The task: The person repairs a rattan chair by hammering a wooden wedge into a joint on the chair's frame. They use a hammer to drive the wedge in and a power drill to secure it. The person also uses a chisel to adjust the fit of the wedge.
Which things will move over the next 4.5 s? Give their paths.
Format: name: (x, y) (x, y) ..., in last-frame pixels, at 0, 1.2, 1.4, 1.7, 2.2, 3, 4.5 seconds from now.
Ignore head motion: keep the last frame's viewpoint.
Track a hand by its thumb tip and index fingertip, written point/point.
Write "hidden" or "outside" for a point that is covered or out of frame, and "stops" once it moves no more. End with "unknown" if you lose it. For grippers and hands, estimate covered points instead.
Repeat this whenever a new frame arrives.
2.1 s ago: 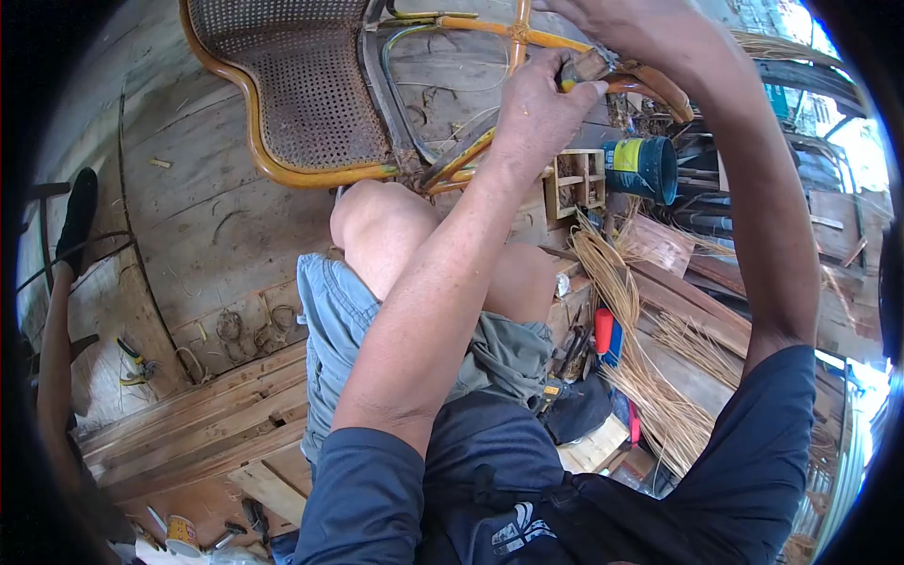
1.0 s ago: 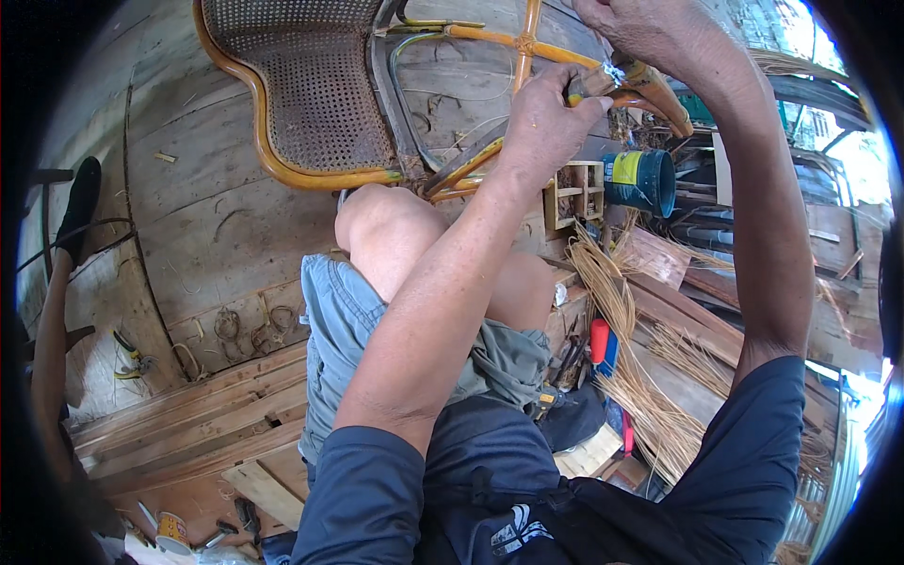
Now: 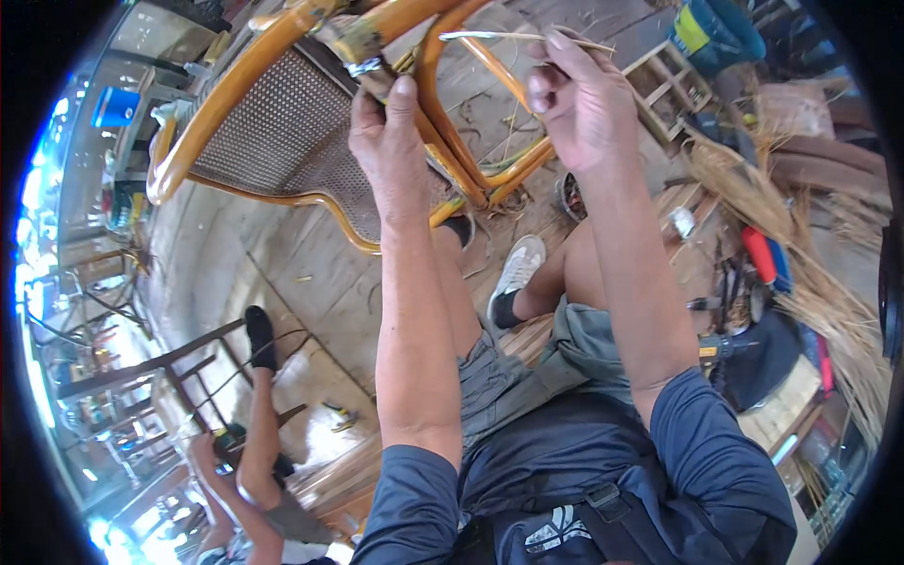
rattan chair with cane seat: (360, 120) (344, 111) (380, 123) (395, 113) (391, 115) (353, 116) (349, 128)
thin glue applicator stick: (523, 38) (503, 56) (682, 179) (690, 238) (697, 242) (669, 145) (395, 63)
left hand: (405, 81)/(399, 72) (370, 100)/(353, 89) (369, 98)/(349, 89) (381, 91)/(353, 82) (364, 94)/(355, 87) (402, 90)/(387, 80) (405, 90)/(386, 78)
right hand: (560, 36)/(547, 37) (558, 59)/(538, 68) (713, 181)/(705, 173) (707, 240)/(707, 236) (716, 240)/(709, 238) (710, 160)/(698, 146) (479, 19)/(470, 39)

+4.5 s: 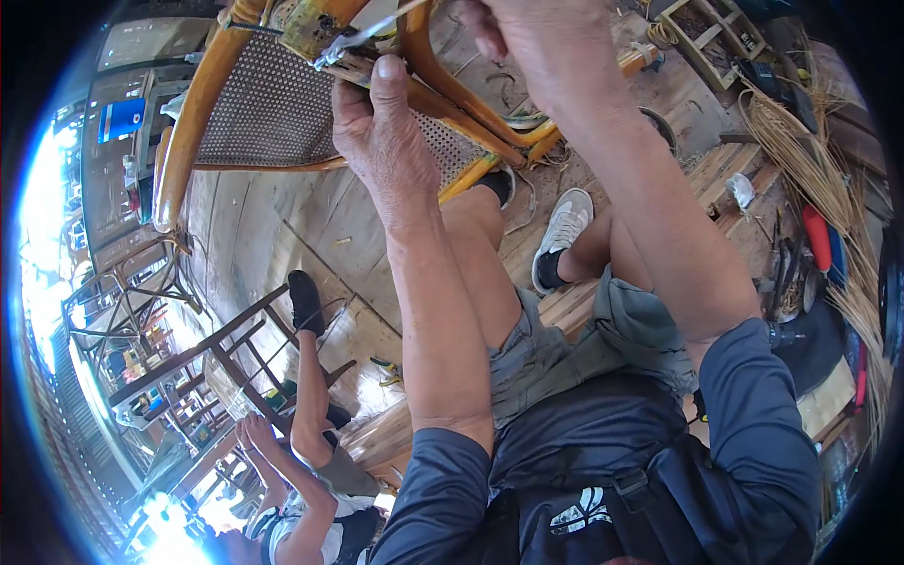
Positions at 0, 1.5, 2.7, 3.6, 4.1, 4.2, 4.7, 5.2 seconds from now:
rattan chair with cane seat: (360, 92) (417, 91) (429, 150) (388, 87) stops
thin glue applicator stick: (384, 24) hidden (758, 225) hidden hidden hidden hidden hidden
black and yellow cordless drill: (774, 336) (774, 336) (750, 359) (810, 432) (744, 502) (728, 477) (749, 437) (748, 411)
left hand: (392, 60)/(372, 46) (624, 226)/(581, 182) (587, 311)/(575, 312) (712, 243)/(732, 334) (694, 248)/(724, 341) (674, 239)/(724, 342) (654, 197)/(718, 304) (637, 186)/(718, 293)
right hand: outside (765, 290)/(765, 284) (718, 370)/(750, 372) (741, 488)/(771, 401) (693, 485)/(726, 358) (697, 474)/(723, 357) (696, 470)/(730, 322) (702, 466)/(731, 321)

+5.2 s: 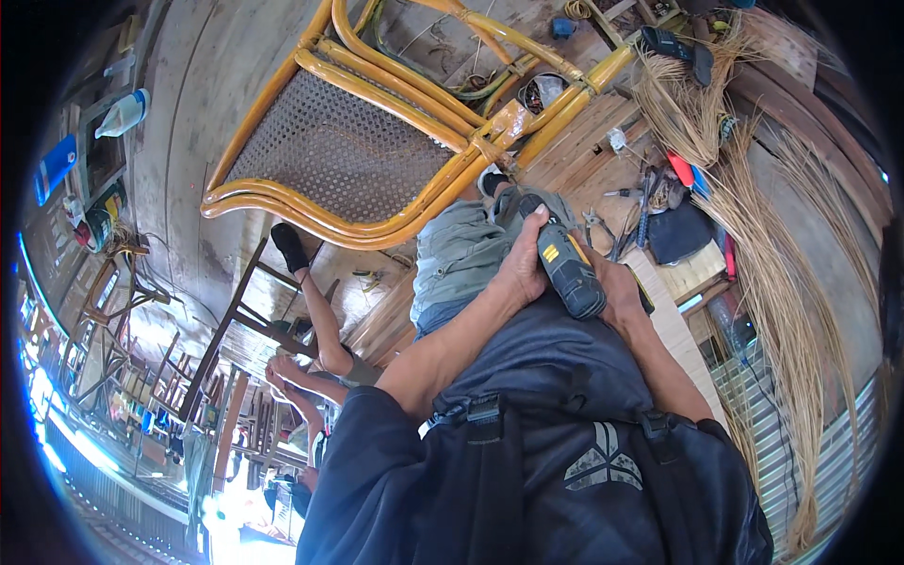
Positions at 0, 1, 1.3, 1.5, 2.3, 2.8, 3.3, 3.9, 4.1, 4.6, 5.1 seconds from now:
black and yellow cordless drill: (566, 261) (562, 254) (561, 253) (561, 251) (551, 248) (555, 250) (576, 259) (558, 251) (554, 251) (548, 253) (544, 251)
left hand: (539, 204)/(569, 226) (534, 196)/(564, 217) (532, 195)/(564, 219) (533, 195)/(563, 219) (522, 190)/(552, 210) (528, 192)/(559, 215) (548, 203)/(583, 228) (532, 193)/(563, 216) (528, 194)/(556, 214) (524, 196)/(557, 222) (514, 194)/(552, 218)
right hand: (574, 282)/(579, 233) (575, 261)/(579, 241) (576, 263)/(575, 233) (577, 265)/(576, 240) (569, 269)/(571, 239) (571, 267)/(575, 245) (582, 271)/(584, 245) (559, 256)/(567, 225) (559, 257)/(565, 227) (556, 269)/(568, 226) (560, 271)/(567, 231)

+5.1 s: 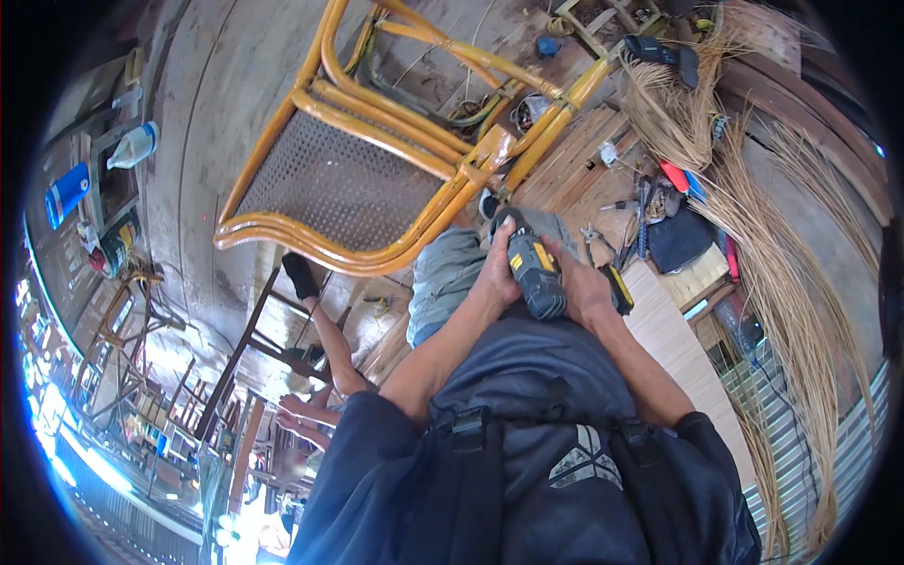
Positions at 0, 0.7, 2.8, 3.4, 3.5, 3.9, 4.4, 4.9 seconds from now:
rattan chair with cane seat: (393, 141) (393, 141) (403, 130) (396, 129) (396, 129) (396, 129) (407, 146) (368, 122)
black and yellow cordless drill: (534, 268) (637, 263) (609, 239) stops
left hand: (504, 215)/(543, 236) (536, 291)/(520, 275) (523, 94)/(532, 87) (506, 251)/(495, 220) (483, 297)/(470, 270) (465, 343)/(444, 329) (433, 241)/(406, 231) (383, 217)/(361, 213)
right hand: (554, 286)/(559, 247) (630, 276)/(657, 252) (581, 68)/(584, 71) (556, 277)/(565, 265) (556, 281)/(563, 271) (579, 323)/(579, 307) (570, 148)/(568, 136) (531, 177)/(528, 170)

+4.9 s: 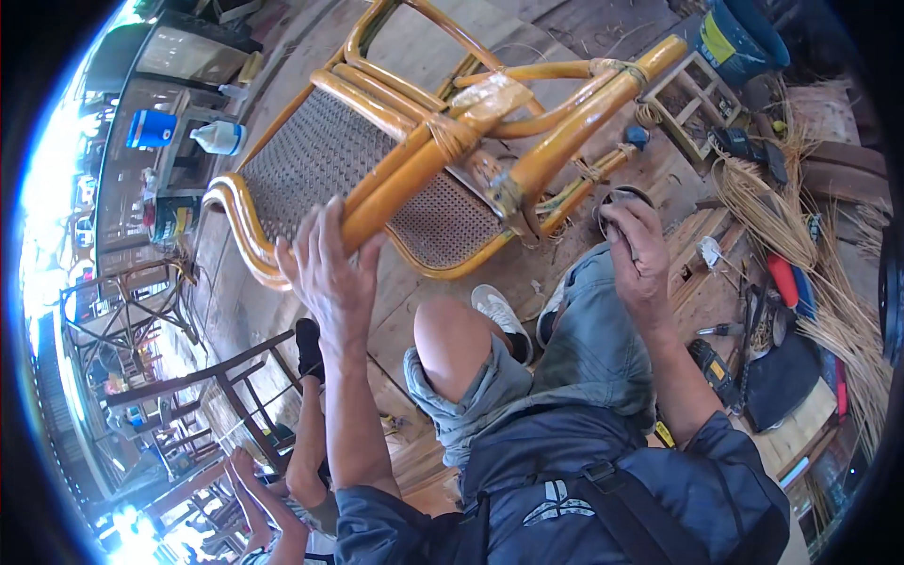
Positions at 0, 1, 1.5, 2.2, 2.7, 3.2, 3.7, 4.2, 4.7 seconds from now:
rattan chair with cane seat: (417, 155) (392, 128) (388, 125) (395, 130) (396, 128) (397, 132) (418, 150) (434, 156) (447, 164)
left hand: (374, 237)/(334, 199) (241, 118)/(211, 104) (240, 117)/(208, 104) (383, 68)/(397, 65) (382, 56)/(398, 71) (400, 67)/(409, 76) (538, 193)/(530, 179) (563, 229)/(557, 212) (563, 230)/(552, 209)
right hand: (614, 231)/(610, 209) (374, 94)/(356, 67) (360, 35)/outside (343, 11)/outside (321, 15)/outside (336, 23)/outside (530, 145)/(535, 61) (587, 194)/(599, 120) (756, 338)/(759, 329)

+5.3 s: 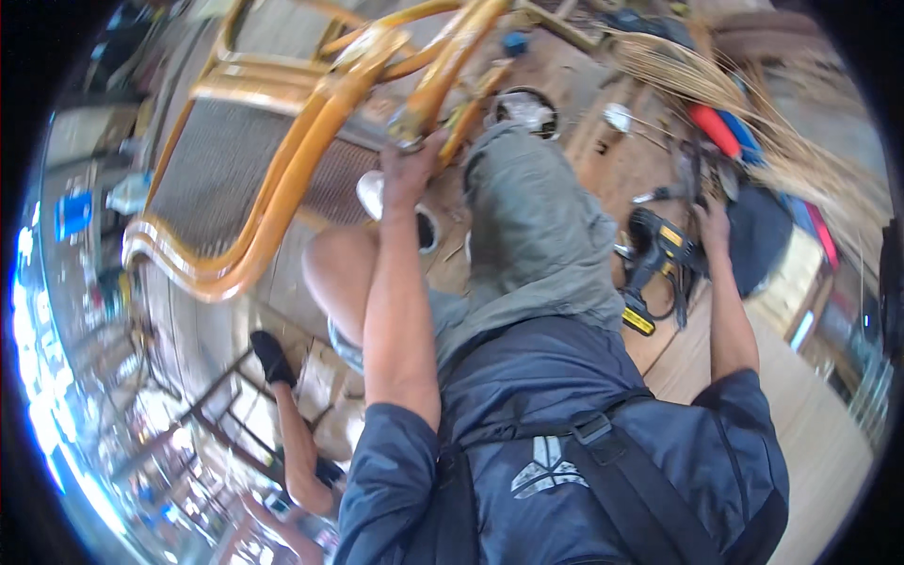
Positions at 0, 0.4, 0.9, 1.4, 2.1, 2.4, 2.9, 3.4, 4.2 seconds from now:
rattan chair with cane seat: (304, 134) (295, 144) (302, 150) (307, 143) (306, 149) (307, 151) (309, 149) (295, 147) (315, 116)
ball-peen hammer: (698, 181) (755, 157) (542, 157) (586, 120) (599, 109) (502, 149) (561, 118) (482, 161) (561, 209)
left hand: (440, 136)/(427, 129) (448, 128)/(432, 117) (450, 126)/(441, 118) (450, 127)/(441, 117) (451, 122)/(446, 114) (460, 124)/(442, 113) (455, 126)/(443, 118) (442, 129)/(433, 120) (416, 126)/(397, 114)
right hand: (696, 207)/(704, 194) (735, 182)/(737, 170) (564, 222)/(567, 202) (543, 211)/(547, 192) (545, 202)/(544, 186) (524, 183)/(549, 178) (536, 197)/(552, 192) (508, 197)/(533, 196) (557, 208)/(553, 237)

